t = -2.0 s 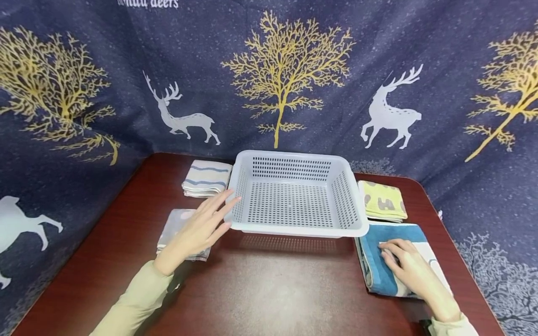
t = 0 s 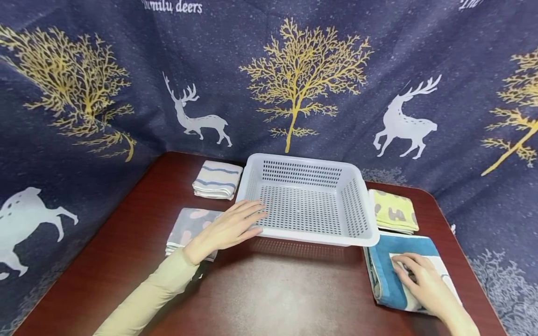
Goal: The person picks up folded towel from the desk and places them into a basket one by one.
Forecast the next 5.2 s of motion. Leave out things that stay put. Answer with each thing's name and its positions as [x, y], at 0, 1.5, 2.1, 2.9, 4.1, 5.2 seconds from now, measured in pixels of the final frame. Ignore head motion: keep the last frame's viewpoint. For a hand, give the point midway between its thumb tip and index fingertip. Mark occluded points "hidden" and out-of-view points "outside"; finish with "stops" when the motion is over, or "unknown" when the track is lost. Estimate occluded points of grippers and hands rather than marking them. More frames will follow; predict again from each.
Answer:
teal and white DORA towel: [409, 272] [408, 274] [404, 276] [398, 282] [386, 292] [372, 296]
right hand: [394, 265] [429, 268] [425, 272] [421, 278] [406, 286] [391, 290]

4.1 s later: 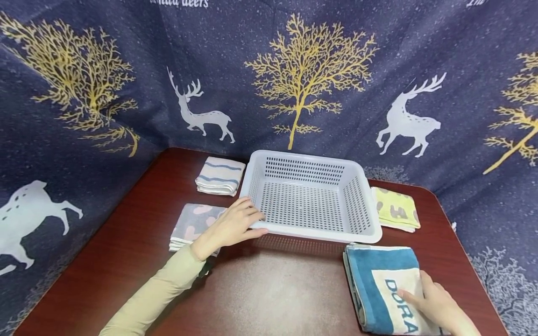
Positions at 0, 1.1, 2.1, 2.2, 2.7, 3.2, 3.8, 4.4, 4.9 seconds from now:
teal and white DORA towel: [388, 288] [375, 292] [360, 292] [358, 291] [348, 291] [339, 289] [330, 288] [324, 287] [320, 286]
right hand: [408, 282] [393, 286] [384, 287] [382, 287] [375, 288] [368, 288] [359, 287] [353, 286] [348, 285]

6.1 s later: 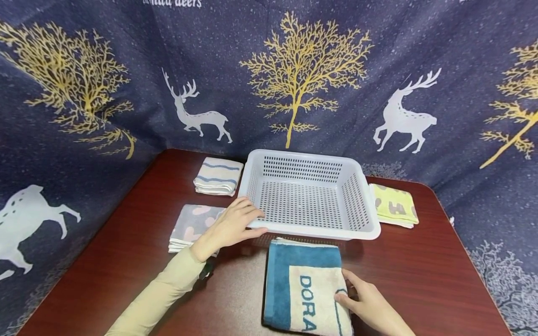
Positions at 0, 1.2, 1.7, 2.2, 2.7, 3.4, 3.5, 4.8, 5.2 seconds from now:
teal and white DORA towel: [306, 285] [306, 285] [306, 285] [305, 285] [306, 286] [305, 284] [305, 285] [297, 291] [297, 291]
left hand: [264, 224] [256, 246] [261, 252] [263, 258] [262, 261] [268, 265] [270, 266] [270, 284] [267, 283]
right hand: [337, 284] [339, 280] [340, 279] [341, 279] [332, 285] [328, 283] stops

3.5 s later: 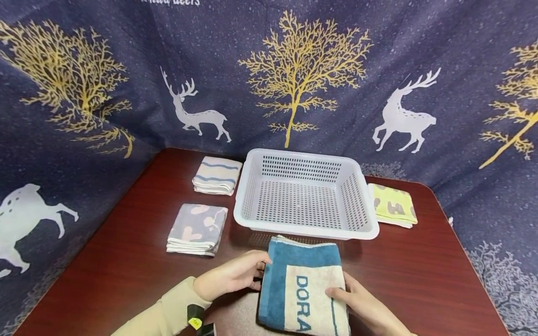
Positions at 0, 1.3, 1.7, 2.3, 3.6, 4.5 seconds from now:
teal and white DORA towel: [303, 285] [295, 291] stops
left hand: [268, 266] [268, 284] [265, 283] unknown

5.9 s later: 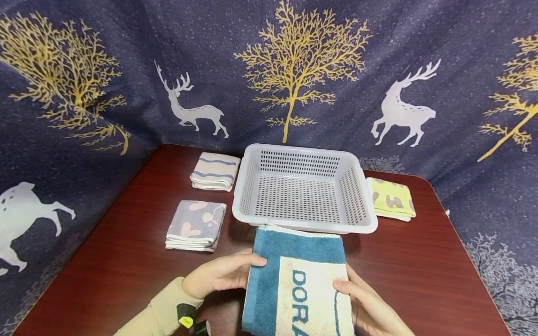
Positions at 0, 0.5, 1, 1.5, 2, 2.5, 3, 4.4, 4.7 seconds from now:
teal and white DORA towel: [298, 284] [299, 283] [298, 282] [299, 279] [300, 276] [298, 273] [298, 273] [304, 263] [305, 260]
left hand: [269, 264] [266, 264] [266, 262] [268, 265] [269, 264] [268, 262] [269, 261] [271, 246] [270, 242]
right hand: [331, 270] [331, 268] [332, 264] [332, 261] [335, 256] [334, 256] [333, 259] [336, 254] [337, 252]

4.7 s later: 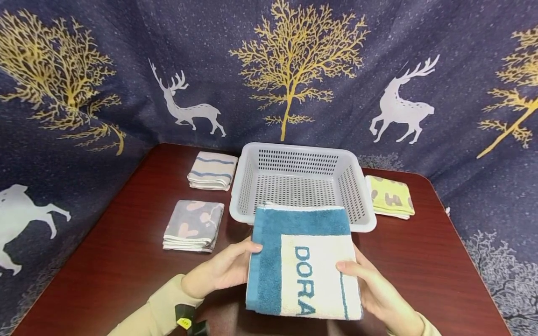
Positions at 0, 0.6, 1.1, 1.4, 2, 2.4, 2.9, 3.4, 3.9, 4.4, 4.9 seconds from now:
teal and white DORA towel: [303, 260] [305, 254] [306, 250] [304, 247] [307, 239] [307, 236] [306, 230] [306, 226] [305, 223] [305, 219] [305, 215]
left hand: [268, 243] [267, 232] [271, 230] [270, 228] [272, 221] [271, 217] [272, 211] [271, 211] [268, 208] [264, 202] [265, 201]
right hand: [335, 251] [334, 245] [335, 243] [333, 242] [334, 235] [333, 232] [333, 227] [333, 225] [333, 221] [332, 215] [332, 212]

